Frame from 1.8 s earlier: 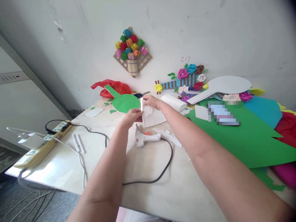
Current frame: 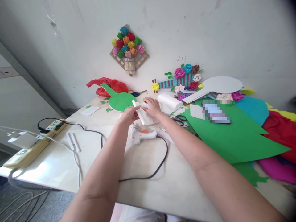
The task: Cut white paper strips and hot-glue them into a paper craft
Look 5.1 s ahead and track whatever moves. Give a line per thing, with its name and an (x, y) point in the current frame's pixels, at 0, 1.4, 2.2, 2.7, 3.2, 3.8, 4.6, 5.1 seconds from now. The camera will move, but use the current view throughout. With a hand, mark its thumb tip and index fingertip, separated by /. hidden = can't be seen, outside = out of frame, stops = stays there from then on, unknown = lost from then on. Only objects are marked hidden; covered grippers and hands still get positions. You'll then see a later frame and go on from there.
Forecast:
white tissue sheet: (148, 116) (148, 112) (147, 111) (147, 111) (146, 111) (143, 116) stops
left hand: (142, 108)/(141, 108) (142, 112)/(138, 110) (139, 112)/(137, 108) (140, 111)/(137, 109) (136, 112)/(134, 109) (137, 109)/(136, 108) (137, 106)/(134, 109) (139, 111)/(135, 109)
right hand: (142, 107)/(143, 99) (153, 102)/(153, 104) (154, 102)/(154, 105) (154, 103)/(154, 105) (154, 103)/(154, 106) (137, 109)/(138, 102) (137, 111)/(137, 112) (138, 110)/(137, 110)

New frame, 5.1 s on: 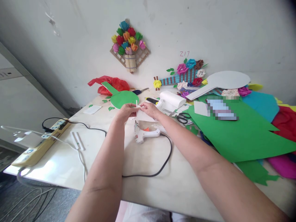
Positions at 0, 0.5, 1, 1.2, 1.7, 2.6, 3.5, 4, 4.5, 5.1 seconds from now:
thin white paper tube: (137, 109) (137, 108) (137, 108) (137, 108) (136, 109) (134, 109) (132, 106) (133, 107) (135, 106) (131, 104)
left hand: (141, 109)/(138, 107) (140, 110)/(138, 107) (142, 108)/(138, 105) (142, 108)/(138, 105) (140, 103)/(137, 107) (136, 101)/(134, 106) (133, 100)/(132, 104) (135, 99)/(132, 105) (138, 103)/(134, 108) (134, 100)/(132, 105)
right hand: (140, 108)/(139, 108) (140, 107)/(141, 110) (139, 107)/(141, 110) (139, 106)/(139, 108) (137, 106)/(141, 110) (136, 109)/(136, 110) stops

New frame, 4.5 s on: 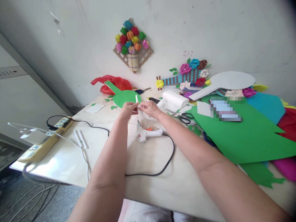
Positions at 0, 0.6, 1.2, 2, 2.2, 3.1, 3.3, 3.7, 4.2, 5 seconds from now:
thin white paper tube: (138, 105) (134, 103) (131, 102) (137, 99) (138, 99) (143, 108) (146, 110) (148, 112) (152, 111) (153, 110)
white tissue sheet: (146, 116) (143, 116) (143, 114) (144, 116) (145, 118) (151, 120) (153, 119) (154, 121) (156, 125) (157, 126)
left hand: (141, 102)/(137, 107) (137, 99)/(135, 104) (133, 99)/(133, 103) (139, 96)/(137, 101) (139, 95)/(138, 100) (145, 104)/(145, 109) (149, 106)/(148, 111) (152, 108)/(149, 113) (154, 110)/(153, 112) (157, 110)/(155, 113)
right hand: (139, 108)/(139, 110) (138, 109)/(141, 111) (141, 110)/(140, 105) (140, 102)/(142, 106) (142, 100)/(144, 104) (159, 106)/(159, 114) (156, 112)/(156, 117) (155, 115)/(156, 119) (157, 118)/(156, 122) (157, 120)/(157, 122)

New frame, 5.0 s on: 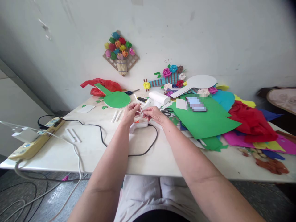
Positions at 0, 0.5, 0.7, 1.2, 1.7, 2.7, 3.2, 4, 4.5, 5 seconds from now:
thin white paper tube: (139, 105) (138, 107) (138, 106) (141, 106) (145, 108) (144, 109) (144, 110) (143, 110) stops
white tissue sheet: (142, 118) (142, 118) (142, 118) (147, 111) (149, 109) (148, 112) (147, 115) (147, 114) (145, 115) (144, 113)
left hand: (141, 104)/(140, 107) (142, 106)/(140, 109) (143, 106)/(140, 109) (146, 108)/(143, 110) (148, 111)/(144, 112) (147, 109)/(145, 112) (149, 109)/(144, 112) (146, 108)/(143, 112) (144, 105)/(139, 111) (141, 105)/(140, 110)
right hand: (142, 113)/(142, 115) (143, 113)/(143, 116) (143, 114)/(143, 118) (148, 108)/(146, 104) (146, 106)/(146, 108) (147, 106)/(146, 107) (146, 109)/(144, 109) (145, 108)/(144, 109) stops

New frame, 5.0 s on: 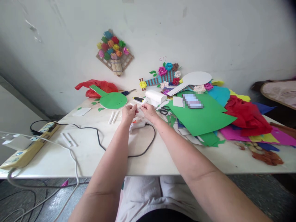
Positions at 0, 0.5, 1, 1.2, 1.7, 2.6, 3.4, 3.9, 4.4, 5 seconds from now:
white tissue sheet: (141, 113) (145, 109) (146, 107) (146, 107) (144, 115) (144, 117) (144, 117) (143, 117) (143, 117) (143, 114)
right hand: (140, 107)/(139, 110) (152, 103)/(150, 104) (156, 105)/(155, 106) (156, 106)/(153, 106) (143, 109)/(141, 110) (142, 111)/(144, 115) (143, 112)/(140, 112) (142, 111)/(142, 115) (142, 111)/(143, 115) (146, 109)/(145, 111)

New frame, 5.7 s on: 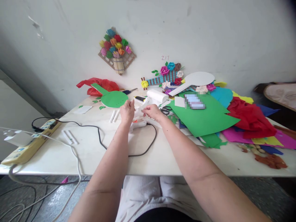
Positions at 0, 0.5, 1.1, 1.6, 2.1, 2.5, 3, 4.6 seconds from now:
thin white paper tube: (136, 109) (129, 101) (112, 104) (111, 107) (103, 109) (108, 108) (111, 108) (107, 109)
white tissue sheet: (139, 113) (134, 116) (134, 101) (136, 100) (141, 93) (136, 100) stops
white hot glue gun: (138, 124) (138, 124) (138, 124) (138, 124) (138, 124) (138, 124) (134, 121) (131, 107)
right hand: (142, 111)/(144, 115) (136, 108)/(134, 110) (138, 101)/(138, 101) (138, 108)/(138, 103) (144, 101)/(143, 99) (134, 120)/(138, 119) (137, 122)/(139, 121) (140, 110)/(141, 112)

